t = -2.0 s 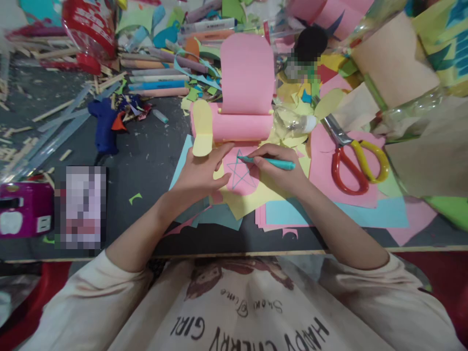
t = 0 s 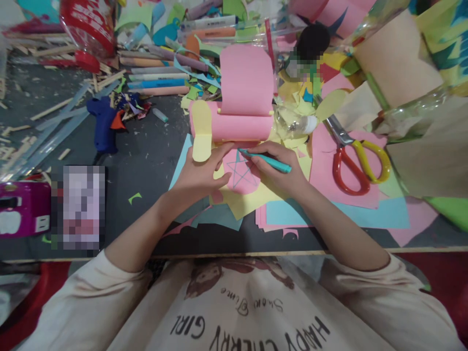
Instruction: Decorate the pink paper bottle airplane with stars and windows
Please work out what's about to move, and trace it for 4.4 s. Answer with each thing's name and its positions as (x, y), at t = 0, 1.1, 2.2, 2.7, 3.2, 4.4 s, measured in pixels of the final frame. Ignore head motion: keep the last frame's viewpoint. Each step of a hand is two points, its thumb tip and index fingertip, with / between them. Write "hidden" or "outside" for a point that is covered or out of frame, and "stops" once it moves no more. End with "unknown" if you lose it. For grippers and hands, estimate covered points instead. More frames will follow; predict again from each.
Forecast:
teal marker pen: (266, 161) (268, 163) (268, 161) (271, 163) (273, 163) (276, 160)
right hand: (251, 158)/(246, 159) (252, 159)/(252, 166) (252, 159)/(251, 164) (254, 160)/(254, 168) (256, 160)/(258, 168) (259, 152)/(259, 161)

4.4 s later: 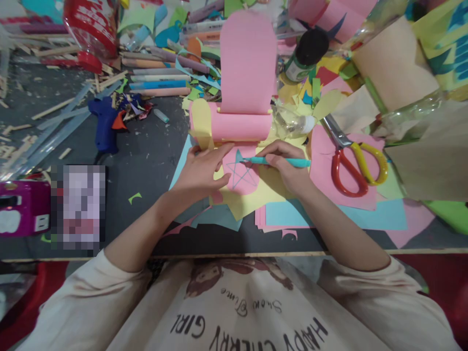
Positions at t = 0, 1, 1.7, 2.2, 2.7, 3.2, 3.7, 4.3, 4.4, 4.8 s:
teal marker pen: (276, 162) (268, 168) (265, 172) (273, 167) (267, 169) (266, 175) stops
right hand: (259, 153)/(259, 162) (245, 164)/(248, 170) (248, 171)/(245, 172) (252, 157)/(251, 169) (241, 166)/(247, 171) (243, 173)/(247, 179) (244, 172)/(248, 178) (245, 169)/(249, 176) (245, 170)/(249, 176) (244, 173)/(248, 180)

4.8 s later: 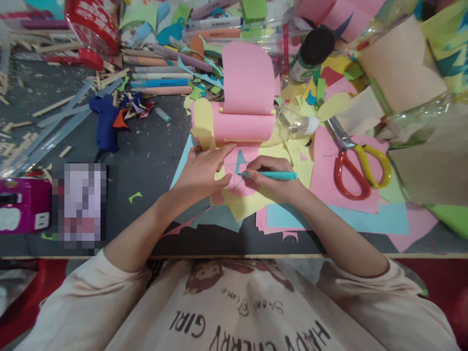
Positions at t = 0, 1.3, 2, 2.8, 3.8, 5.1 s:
teal marker pen: (268, 175) (269, 174) (271, 170) (269, 171) (273, 174) (284, 163)
right hand: (245, 174)/(249, 181) (248, 174)/(253, 180) (245, 168)/(250, 169) (251, 173)/(253, 175) (251, 175)/(255, 181) (258, 153)/(263, 169)

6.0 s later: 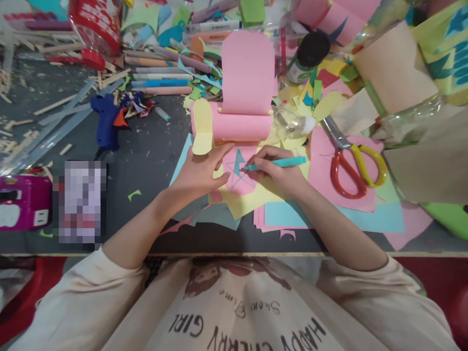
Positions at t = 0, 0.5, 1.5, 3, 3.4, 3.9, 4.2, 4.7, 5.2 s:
teal marker pen: (276, 164) (271, 169) (271, 169) (272, 181) (272, 181) (273, 177) (286, 161) (271, 174) (270, 174)
right hand: (247, 163)/(254, 171) (249, 171)/(248, 176) (246, 168)/(253, 175) (247, 182)/(253, 185) (250, 179)/(255, 183) (248, 177)/(256, 180) (254, 153)/(264, 167) (246, 178)/(253, 179) (245, 177)/(255, 178)

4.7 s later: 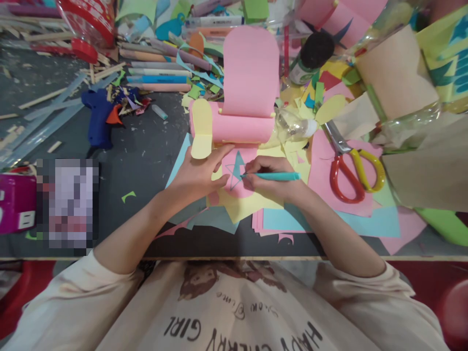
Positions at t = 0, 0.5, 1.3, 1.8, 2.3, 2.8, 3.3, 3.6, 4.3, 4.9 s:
right hand: (245, 180)/(252, 182) (244, 179)/(254, 180) (246, 177)/(257, 180) (246, 167)/(244, 171) (250, 167)/(252, 173) (251, 169)/(252, 174) (250, 169)/(253, 175) (251, 169)/(253, 175) (244, 177)/(250, 179) (246, 180)/(254, 183)

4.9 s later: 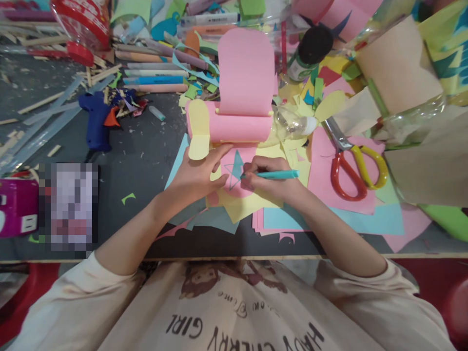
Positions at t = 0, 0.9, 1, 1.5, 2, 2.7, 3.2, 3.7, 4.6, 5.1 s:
teal marker pen: (271, 175) (272, 172) (274, 170) (272, 172) (272, 173) (271, 175) (272, 175) (274, 174) (268, 186) (263, 188)
right hand: (246, 180)/(254, 182) (249, 171)/(253, 176) (249, 167)/(252, 174) (246, 174)/(248, 175) (246, 174)/(252, 176) (248, 176)/(255, 178) (247, 178)/(255, 180) (250, 178)/(257, 181) (240, 184)/(243, 182) (235, 188)/(244, 192)

